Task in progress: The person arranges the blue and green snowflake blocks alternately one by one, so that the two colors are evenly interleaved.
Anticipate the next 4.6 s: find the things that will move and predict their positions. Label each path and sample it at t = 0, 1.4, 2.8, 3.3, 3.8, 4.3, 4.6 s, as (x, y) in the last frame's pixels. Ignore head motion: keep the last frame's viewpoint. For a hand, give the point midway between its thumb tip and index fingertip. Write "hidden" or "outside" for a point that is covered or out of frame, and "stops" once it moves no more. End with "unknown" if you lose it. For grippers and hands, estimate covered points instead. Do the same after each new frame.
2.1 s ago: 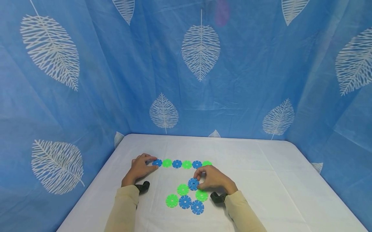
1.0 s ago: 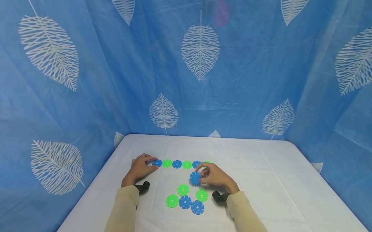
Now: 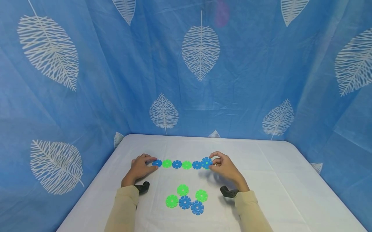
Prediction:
blue snowflake block: (207, 162) (218, 164) stops
right hand: (210, 164) (222, 165) (223, 166) (222, 165) (218, 162) (214, 160) (211, 163)

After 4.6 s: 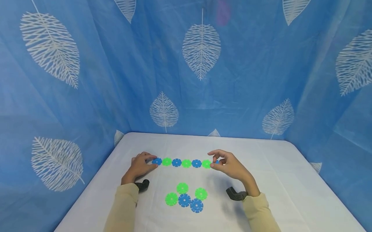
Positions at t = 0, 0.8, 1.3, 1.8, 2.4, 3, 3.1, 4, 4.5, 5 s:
right hand: (211, 162) (205, 183) (202, 192) (202, 197) (202, 196) stops

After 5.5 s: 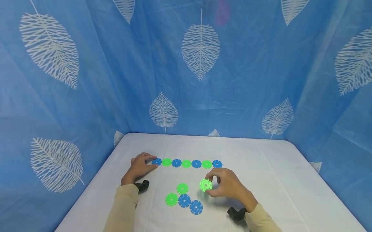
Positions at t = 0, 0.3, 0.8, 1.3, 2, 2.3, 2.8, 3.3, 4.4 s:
green snowflake block: (206, 185) (210, 176) (217, 165) (223, 162) (228, 163) stops
right hand: (207, 188) (212, 178) (219, 168) (225, 165) (230, 166) (231, 164) (231, 167) (230, 166) (228, 164)

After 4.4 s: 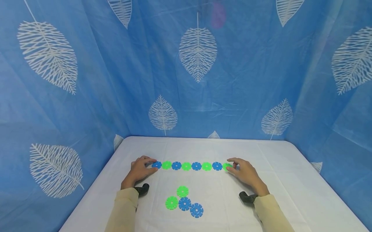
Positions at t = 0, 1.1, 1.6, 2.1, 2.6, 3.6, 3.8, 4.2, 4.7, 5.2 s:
right hand: (228, 166) (219, 162) (209, 174) (204, 188) (198, 199) (198, 208) (198, 209) (198, 211) stops

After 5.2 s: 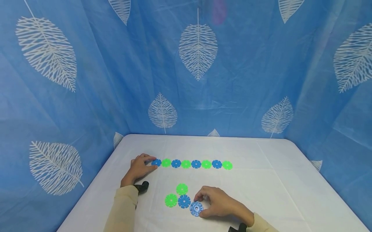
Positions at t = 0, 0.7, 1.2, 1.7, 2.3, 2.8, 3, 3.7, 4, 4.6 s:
blue snowflake block: (196, 209) (197, 210) (199, 210) (202, 205) (207, 183) (208, 170) (212, 167) (230, 155) (234, 156) (239, 160)
right hand: (198, 210) (199, 212) (200, 213) (203, 208) (209, 186) (211, 173) (214, 170) (233, 157) (237, 158) (242, 162)

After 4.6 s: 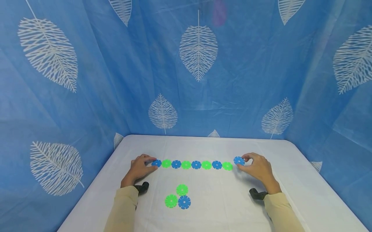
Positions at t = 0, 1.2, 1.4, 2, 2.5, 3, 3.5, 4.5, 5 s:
right hand: (242, 163) (243, 168) (242, 168) (241, 169) (241, 168) (242, 162) (243, 156) (220, 157) (204, 157)

